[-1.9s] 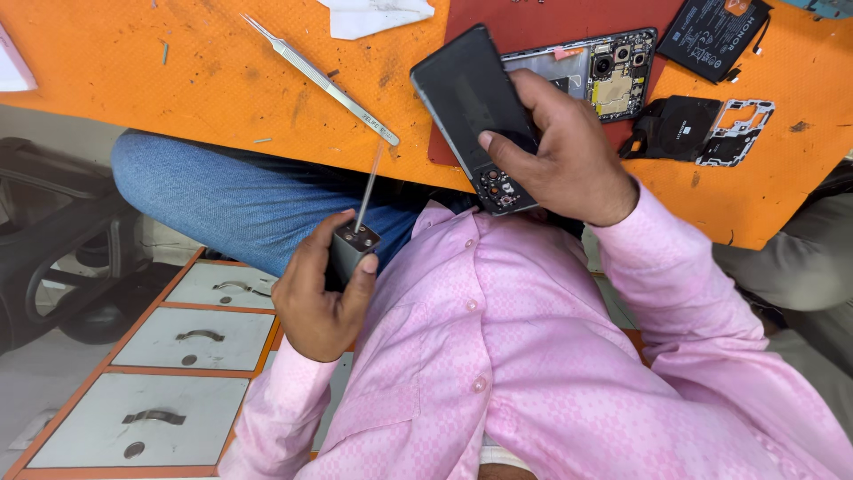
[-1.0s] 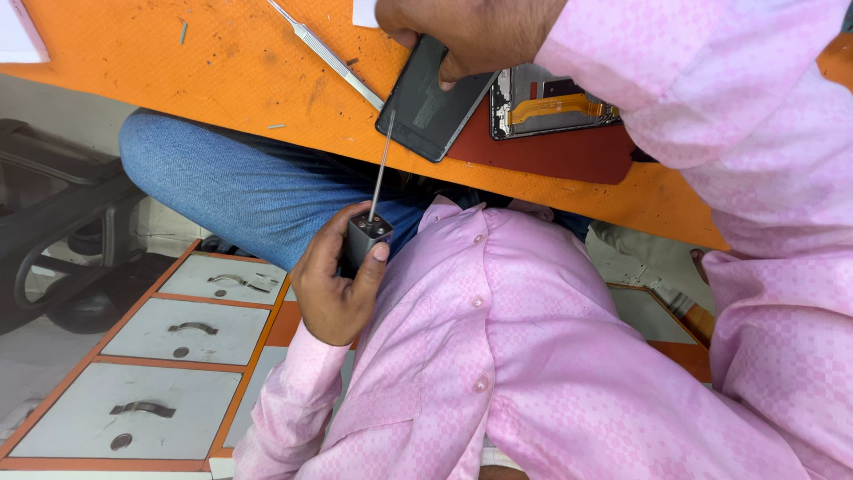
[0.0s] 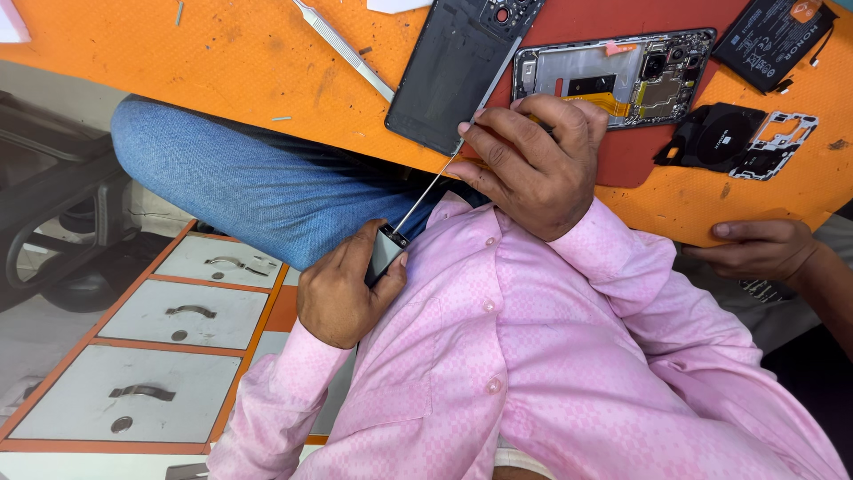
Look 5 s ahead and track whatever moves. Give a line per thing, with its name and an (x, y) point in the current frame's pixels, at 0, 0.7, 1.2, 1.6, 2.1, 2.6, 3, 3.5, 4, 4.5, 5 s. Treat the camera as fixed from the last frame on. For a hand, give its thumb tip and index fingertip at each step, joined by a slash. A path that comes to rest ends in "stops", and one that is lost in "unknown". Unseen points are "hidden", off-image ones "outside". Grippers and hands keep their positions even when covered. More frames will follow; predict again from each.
grey electric glue remover with metal rod: (382, 256) (385, 252) (393, 251) (388, 261) (395, 253) (395, 252) (397, 244) (400, 238) (400, 236) (402, 233) (389, 252)
left hand: (406, 257)/(376, 218) (407, 253)/(377, 215) (419, 252)/(386, 216) (411, 259)/(383, 225) (417, 254)/(385, 217) (418, 253)/(387, 214) (423, 244)/(388, 210) (425, 238)/(393, 203) (426, 236)/(396, 200) (427, 231)/(400, 196) (411, 249)/(396, 217)
right hand: (455, 173)/(466, 129) (455, 171)/(469, 124) (449, 169)/(465, 121) (451, 168)/(467, 121) (455, 167)/(468, 121) (453, 169)/(470, 124) (453, 167)/(467, 120) (451, 165)/(466, 117) (455, 167)/(457, 105) (457, 170)/(460, 106) (461, 173)/(458, 116)

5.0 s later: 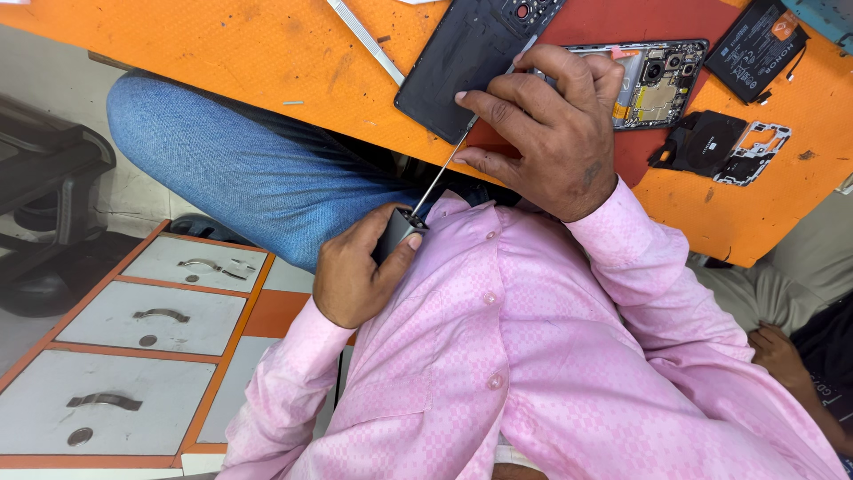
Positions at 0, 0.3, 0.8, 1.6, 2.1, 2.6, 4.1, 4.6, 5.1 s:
black phone back cover: (477, 53) (479, 55) (471, 57) (471, 48) (480, 56) (524, 95) (568, 175) (573, 183) (579, 174)
grey electric glue remover with metal rod: (397, 236) (386, 235) (376, 232) (303, 267) (228, 20) (188, 4) stops
thin black adhesive strip: hidden hidden hidden hidden hidden hidden hidden (618, 110) (601, 114)
left hand: (416, 236)/(403, 204) (408, 238)/(388, 201) (403, 239)/(375, 195) (328, 269)/(312, 232) (262, 56)/outside (369, 97)/outside (595, 231)/(607, 36) (600, 202)/(627, 59) (600, 174)/(639, 42)
right hand: (471, 163)/(474, 104) (482, 148)/(473, 103) (479, 116)/(398, 42) (463, 125)/(408, 9) (464, 128)/(409, 16) (457, 203)/outside (622, 128)/(743, 69) (607, 120)/(717, 117) (593, 127)/(678, 168)

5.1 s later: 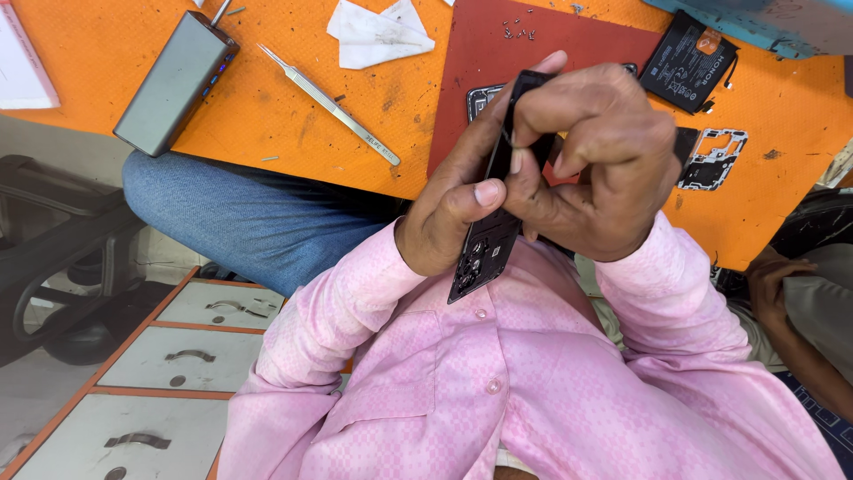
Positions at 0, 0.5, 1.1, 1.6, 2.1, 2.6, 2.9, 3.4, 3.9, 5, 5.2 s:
black phone back cover: (498, 189) (500, 179) (498, 165) (482, 168) (479, 156) (464, 129) (460, 123) (449, 101) stops
thin black adhesive strip: (508, 137) hidden hidden hidden (464, 157) (472, 180) (474, 155) (439, 140) (437, 173) (446, 226) (458, 228)
left hand: (499, 189)/(541, 73) (487, 171)/(526, 73) (471, 178)/(495, 55) (490, 201)/(478, 57) (478, 192)/(468, 49) (464, 158)/(438, 10) (452, 128)/(437, 2) (424, 70)/(456, 8) (414, 66)/(461, 35) (423, 71)/outside (423, 73)/outside
right hand: (504, 149)/(579, 176) (495, 158)/(550, 173) (488, 144)/(507, 107) (475, 145)/(493, 128) (476, 167)/(483, 152) (490, 191)/(484, 178) (491, 163)/(505, 152) (449, 152)/(468, 144) (450, 186)/(471, 183) (467, 233)/(484, 236) (473, 237)/(491, 240)

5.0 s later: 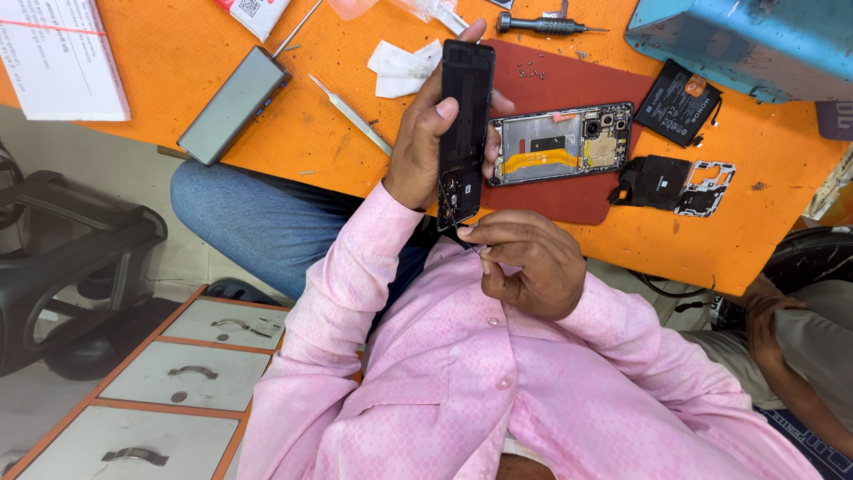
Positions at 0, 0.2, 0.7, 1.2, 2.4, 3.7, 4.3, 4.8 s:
black phone back cover: (462, 133) (466, 132) (464, 128) (467, 126) (435, 112) (441, 172) (457, 170) (467, 156)
thin black adhesive strip: (460, 241) (471, 244) (458, 255) (458, 261) hidden hidden hidden hidden
left hand: (448, 100)/(473, 23) (449, 102)/(474, 25) (446, 95)/(470, 29) (447, 96)/(478, 37) (385, 59)/(470, 49) (372, 134)/(470, 112) (428, 150)/(431, 144) (434, 117)/(435, 109)
right hand: (478, 249)/(496, 251) (484, 253)/(502, 255) (479, 269)/(494, 275) (482, 273)/(492, 280) (552, 244)/(552, 240) (517, 3)/(525, 12) (500, 106)/(510, 112) (499, 137)/(488, 123)

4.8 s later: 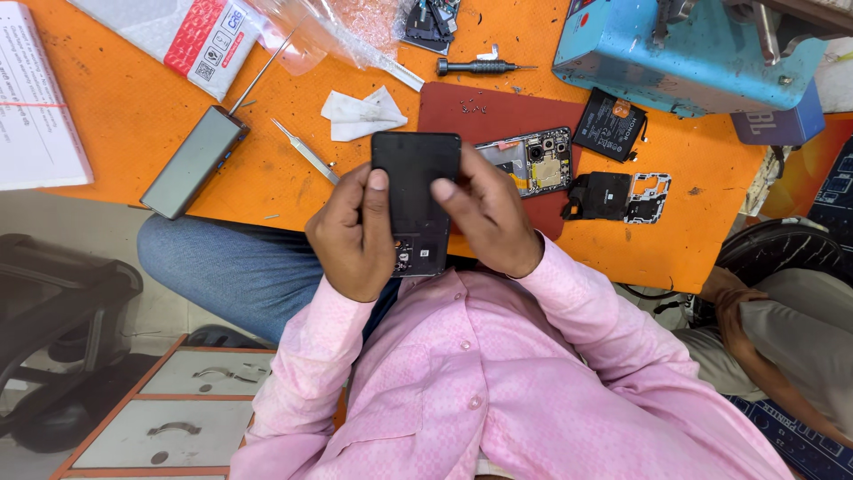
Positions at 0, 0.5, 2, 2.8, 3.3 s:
black phone back cover: (414, 203) (416, 218) (427, 208) (434, 201) (443, 187)
left hand: (379, 173)/(381, 165) (378, 202)/(362, 182) (382, 223)/(372, 188) (383, 232)/(377, 188) (370, 247)/(376, 223)
right hand: (442, 182)/(431, 171) (425, 198)/(418, 179) (424, 202)/(418, 206) (436, 178)/(421, 185) (451, 155)/(439, 149)

